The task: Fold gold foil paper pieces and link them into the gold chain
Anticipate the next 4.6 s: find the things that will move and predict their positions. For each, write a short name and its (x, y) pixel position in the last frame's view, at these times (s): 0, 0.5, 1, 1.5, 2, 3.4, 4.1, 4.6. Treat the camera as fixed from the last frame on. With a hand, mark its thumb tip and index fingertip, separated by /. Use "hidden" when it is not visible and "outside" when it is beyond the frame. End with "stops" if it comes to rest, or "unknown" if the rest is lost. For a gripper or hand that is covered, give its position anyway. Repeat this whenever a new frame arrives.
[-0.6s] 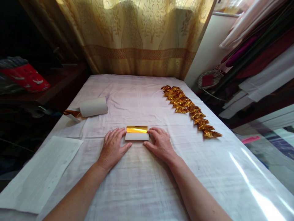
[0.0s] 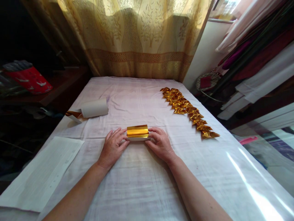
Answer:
gold foil paper piece with white backing: (138, 133) (137, 141) (141, 144) (138, 142) (138, 141) (134, 138) stops
left hand: (127, 140)/(128, 139) (127, 139)/(126, 134) (139, 155)/(143, 147) (137, 152)/(138, 141) (133, 144)/(135, 142) (140, 155)/(140, 142) stops
right hand: (147, 140)/(147, 137) (150, 136)/(148, 137) (149, 134)/(147, 133) (149, 146)/(142, 141) (143, 140)/(142, 142) (143, 136)/(143, 137) (146, 139)/(143, 135) (142, 144)/(141, 135)

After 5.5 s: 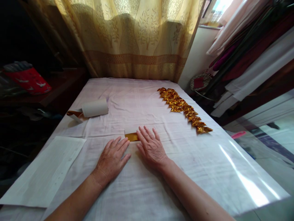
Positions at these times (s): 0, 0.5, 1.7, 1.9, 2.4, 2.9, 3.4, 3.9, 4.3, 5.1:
gold foil paper piece with white backing: (134, 135) (135, 135) (144, 137) (143, 138) (143, 135) stops
left hand: (129, 153)/(130, 142) (128, 153)/(129, 141) (139, 146)/(141, 141) (140, 148)/(140, 146) (143, 145)/(141, 144) (137, 142)/(136, 144) (137, 141)/(135, 144) (138, 140)/(135, 143) (137, 141)/(135, 142) (136, 142)/(135, 142)
right hand: (138, 144)/(136, 132) (141, 150)/(140, 136) (149, 141)/(147, 134) (149, 138)/(147, 131) (142, 145)/(140, 143) (143, 140)/(142, 143) stops

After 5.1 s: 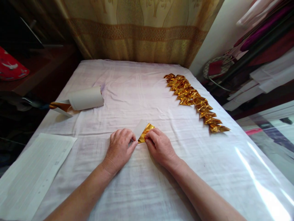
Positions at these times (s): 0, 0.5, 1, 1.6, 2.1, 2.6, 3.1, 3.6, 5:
gold foil paper piece with white backing: (143, 132) (144, 132) (146, 134) (139, 139) stops
left hand: (136, 141)/(135, 141) (135, 141)/(139, 139) (144, 142)/(141, 141) (130, 141)/(133, 140) (136, 154)/(142, 146) (137, 155)/(142, 144) (138, 155)/(143, 145) (138, 155)/(143, 145) (133, 147)/(137, 143)
right hand: (145, 139)/(145, 141) (148, 138)/(145, 140) (154, 137)/(148, 137) (144, 143)/(141, 143) (148, 145)/(145, 145) (145, 139)/(147, 141) (145, 138)/(147, 141) (144, 139)/(146, 140) (141, 148)/(139, 141)

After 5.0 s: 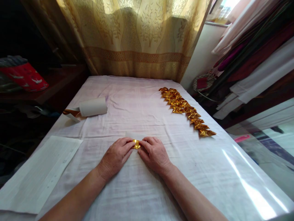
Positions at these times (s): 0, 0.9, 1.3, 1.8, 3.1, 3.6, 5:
left hand: (132, 148)/(136, 145) (132, 150)/(132, 147) (130, 149)/(131, 149) (130, 144)/(130, 142) (130, 144)/(131, 143) (129, 145)/(131, 142) (138, 146)/(135, 146)
right hand: (139, 150)/(138, 143) (140, 152)/(139, 147) (140, 147)/(140, 147) (139, 140)/(141, 143) (140, 150)/(139, 137) (141, 149)/(141, 137) (144, 150)/(137, 143)

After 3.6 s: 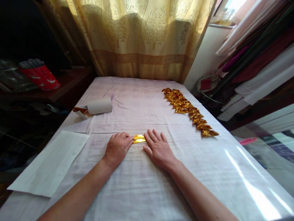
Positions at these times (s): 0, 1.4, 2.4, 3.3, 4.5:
left hand: (132, 141)/(134, 139) (141, 142)/(138, 142) (137, 149)/(135, 146) (134, 145)/(134, 145) (135, 145)/(133, 146)
right hand: (144, 146)/(144, 134) (147, 147)/(140, 140) (142, 151)/(137, 140) (138, 142)/(138, 144) (140, 142)/(137, 141)

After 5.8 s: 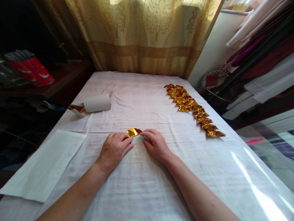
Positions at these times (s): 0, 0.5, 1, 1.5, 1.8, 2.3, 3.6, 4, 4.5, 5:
left hand: (132, 143)/(133, 141) (129, 143)/(132, 139) (131, 143)/(131, 138) (128, 142)/(130, 136) (131, 147)/(132, 142) (133, 150)/(139, 141) (132, 151)/(138, 145) (126, 145)/(130, 141) (124, 141)/(126, 140) (126, 144)/(128, 140)
right hand: (145, 140)/(139, 136) (145, 139)/(139, 137) (146, 137)/(137, 135) (139, 143)/(137, 144) (140, 142)/(137, 143) (139, 140)/(136, 137) (139, 137)/(136, 138) (137, 145)/(135, 139) (139, 139)/(136, 139) (136, 146)/(134, 140)

